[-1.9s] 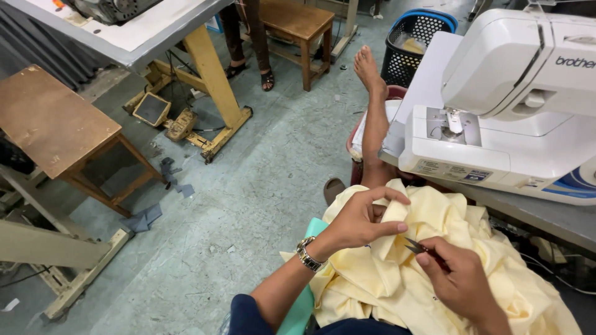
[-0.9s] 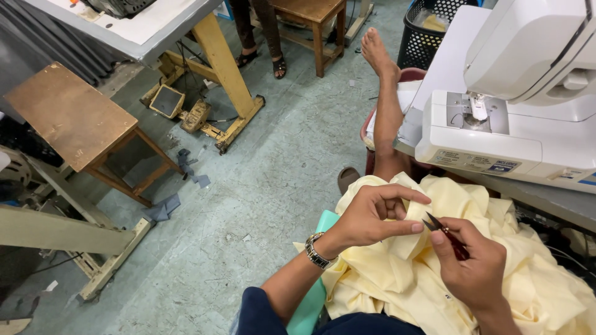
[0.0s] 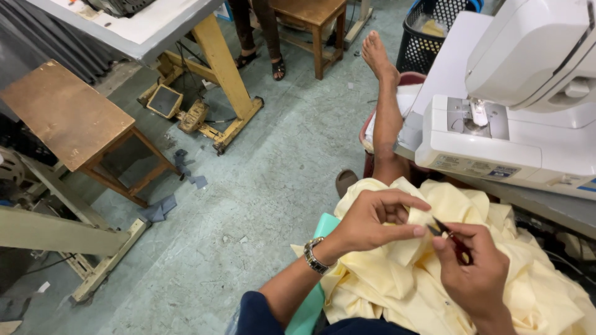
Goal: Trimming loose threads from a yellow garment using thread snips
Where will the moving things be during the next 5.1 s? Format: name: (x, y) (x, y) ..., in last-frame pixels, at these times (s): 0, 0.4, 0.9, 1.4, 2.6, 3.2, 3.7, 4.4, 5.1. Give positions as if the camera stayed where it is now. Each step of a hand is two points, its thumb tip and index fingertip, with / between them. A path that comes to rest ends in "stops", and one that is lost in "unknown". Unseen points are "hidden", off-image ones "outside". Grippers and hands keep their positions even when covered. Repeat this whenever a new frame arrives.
pale yellow shirt: (412, 259) (418, 252) (422, 257) (422, 261) (427, 260) (421, 260) (411, 243) (500, 312) (505, 309)
red-handled thread snips: (451, 238) (450, 242) (454, 243) (445, 240) (455, 242) (443, 244) (435, 220) hidden hidden
left hand: (424, 230)/(429, 211) (421, 226)/(423, 196) (420, 226)/(421, 195) (420, 233)/(424, 197) (423, 255)/(430, 179) (424, 222)/(425, 190) (381, 208)/(383, 184) (433, 284)/(438, 280) (422, 221)/(423, 213)
right hand: (436, 240)/(450, 227) (437, 241)/(445, 234) (439, 246)/(454, 235) (431, 231)/(443, 232) (439, 227)/(439, 231) (414, 241)/(428, 233) (414, 218)/(416, 221) outside outside

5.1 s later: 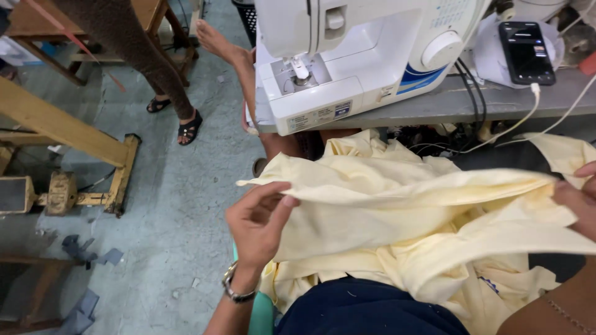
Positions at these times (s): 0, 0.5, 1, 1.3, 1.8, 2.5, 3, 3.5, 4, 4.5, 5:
pale yellow shirt: (400, 219) (360, 219) (349, 219) (351, 221) (355, 222) (338, 202) (343, 199) (339, 199) (336, 199) (334, 211) (344, 214)
red-handled thread snips: hidden (415, 222) (391, 204) (394, 195) (394, 211) (352, 224) (353, 220) (356, 225) (354, 223) (372, 223) (376, 221)
left hand: (289, 197)/(287, 189) (294, 194)/(280, 176) (305, 203)/(293, 183) (314, 218)/(309, 195) (335, 227)/(329, 234) (321, 212)/(324, 210) (322, 214)/(331, 215) (313, 206)/(325, 213) (317, 210)/(329, 213) (312, 211)/(311, 218) (299, 222)/(320, 204)
right hand: (561, 183)/(583, 174) (369, 218)/(396, 223) (365, 189)/(384, 210) (370, 190)/(387, 208) (368, 202)/(388, 220) (346, 230)/(350, 224) (347, 226)/(352, 221) (349, 229)/(353, 227) (346, 226)/(352, 221) (347, 227)/(366, 201) (361, 214)/(358, 220)

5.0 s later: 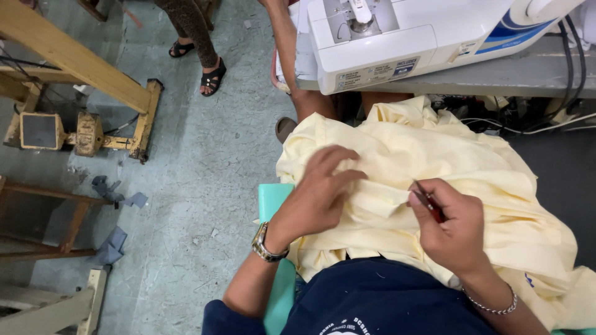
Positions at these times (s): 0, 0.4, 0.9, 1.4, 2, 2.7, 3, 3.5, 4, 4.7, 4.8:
pale yellow shirt: (391, 191) (396, 192) (394, 178) (391, 177) (390, 178) (389, 175) (387, 176) (388, 176) (388, 177) (375, 189) (381, 187)
red-handled thread snips: (429, 203) (440, 187) (395, 200) (395, 200) (395, 200) (400, 199) (403, 199) (400, 201) (399, 202) (414, 189) (424, 185)
left hand: (338, 194)/(365, 176) (376, 197)/(377, 190) (368, 197)/(370, 188) (361, 182)/(363, 188) (362, 178)/(364, 185) (359, 171)/(363, 178) (359, 173)/(362, 181) (364, 182)/(370, 195) (362, 180)/(370, 189) (352, 176)/(352, 180) (339, 168)/(336, 174)
right hand: (412, 194)/(407, 199) (425, 187)/(431, 168) (381, 199)/(393, 193) (382, 197)/(394, 194) (382, 200)/(393, 195) (386, 196)/(400, 193) (390, 203)/(407, 195) (386, 206)/(403, 195) (386, 205)/(402, 196) (390, 193)/(414, 165) (406, 182)/(416, 167)

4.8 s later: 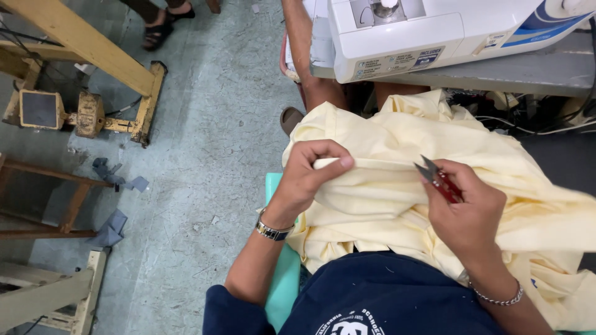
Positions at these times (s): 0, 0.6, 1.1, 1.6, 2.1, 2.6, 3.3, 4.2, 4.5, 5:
pale yellow shirt: (396, 181) (407, 185) (398, 184) (393, 193) (393, 195) (396, 195) (397, 184) (413, 194) (403, 190) (405, 175)
red-handled thread snips: (440, 181) (450, 176) (420, 171) (405, 175) (418, 182) (415, 180) (430, 178) (445, 184) (440, 182) (415, 200)
left hand: (354, 160)/(350, 165) (382, 179)/(383, 174) (376, 165)/(377, 169) (378, 172)/(382, 168) (381, 171)/(385, 167) (383, 172)/(390, 169) (301, 121)/(335, 150) (399, 187)/(402, 189) (380, 175)/(390, 179) (368, 159)/(378, 161)
right hand: (420, 177)/(432, 162) (433, 173)/(434, 166) (411, 174)/(418, 164) (398, 180)/(406, 171) (410, 185)/(415, 176) (406, 183)/(414, 173) (421, 173)/(419, 167) (427, 166)/(427, 161) (420, 170)/(424, 161) (402, 198)/(404, 192)

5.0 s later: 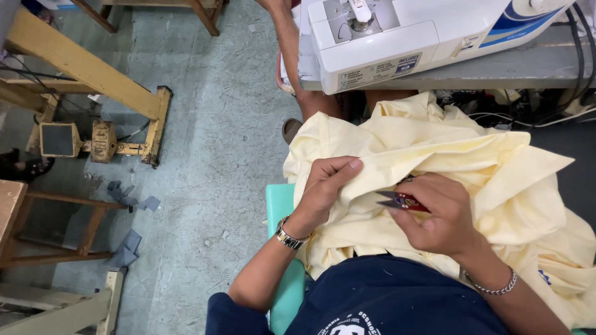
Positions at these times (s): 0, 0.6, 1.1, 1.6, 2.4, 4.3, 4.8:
pale yellow shirt: (396, 177) (390, 196) (388, 196) (390, 190) (391, 190) (405, 188) (404, 188)
red-handled thread snips: (403, 201) (409, 182) (409, 184) (416, 181) (415, 179) (417, 145) (423, 146)
left hand: (358, 164)/(369, 165) (373, 172)/(380, 168) (380, 178)/(385, 170) (369, 171)/(377, 166) (369, 174)/(378, 169) unknown
right hand: (391, 200)/(392, 194) (395, 180)/(406, 183) (396, 182)/(404, 186) (408, 176)/(412, 187) (408, 173)/(413, 187) (402, 139)/(404, 150) (407, 142)/(413, 148)

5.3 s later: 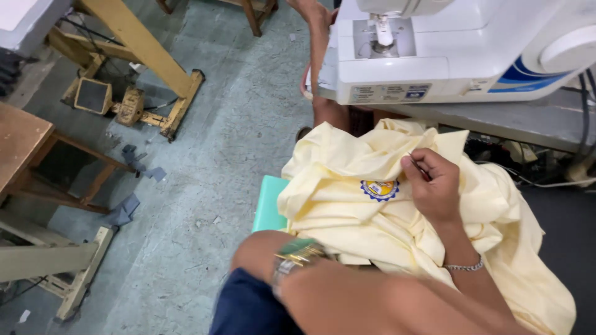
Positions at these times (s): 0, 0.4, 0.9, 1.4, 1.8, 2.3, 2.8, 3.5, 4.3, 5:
pale yellow shirt: (382, 203) (383, 189) (408, 201) (392, 200) (384, 201) (383, 204) (387, 202) (386, 201) (382, 206) (381, 201)
red-handled thread snips: (420, 167) (424, 169) (451, 198) (413, 193) (412, 208) (416, 193) (411, 185) (412, 183) (407, 185) (415, 185)
left hand: (407, 254)/(416, 253) (459, 220)/(462, 226) (390, 158)/(390, 168) (374, 154)/(372, 173) (377, 158)/(383, 171) (382, 177)/(391, 177) (378, 164)/(383, 172) (381, 164)/(388, 166) (389, 184)/(396, 171) (374, 180)/(395, 161)
right hand: (406, 158)/(405, 167) (411, 157)/(410, 167) (428, 182)/(429, 190) (396, 185)/(403, 190) (392, 197)/(397, 175) (400, 186)/(404, 174) (405, 181)/(402, 180) (409, 182)/(404, 177) (399, 183)/(410, 182) (409, 180)/(414, 181)

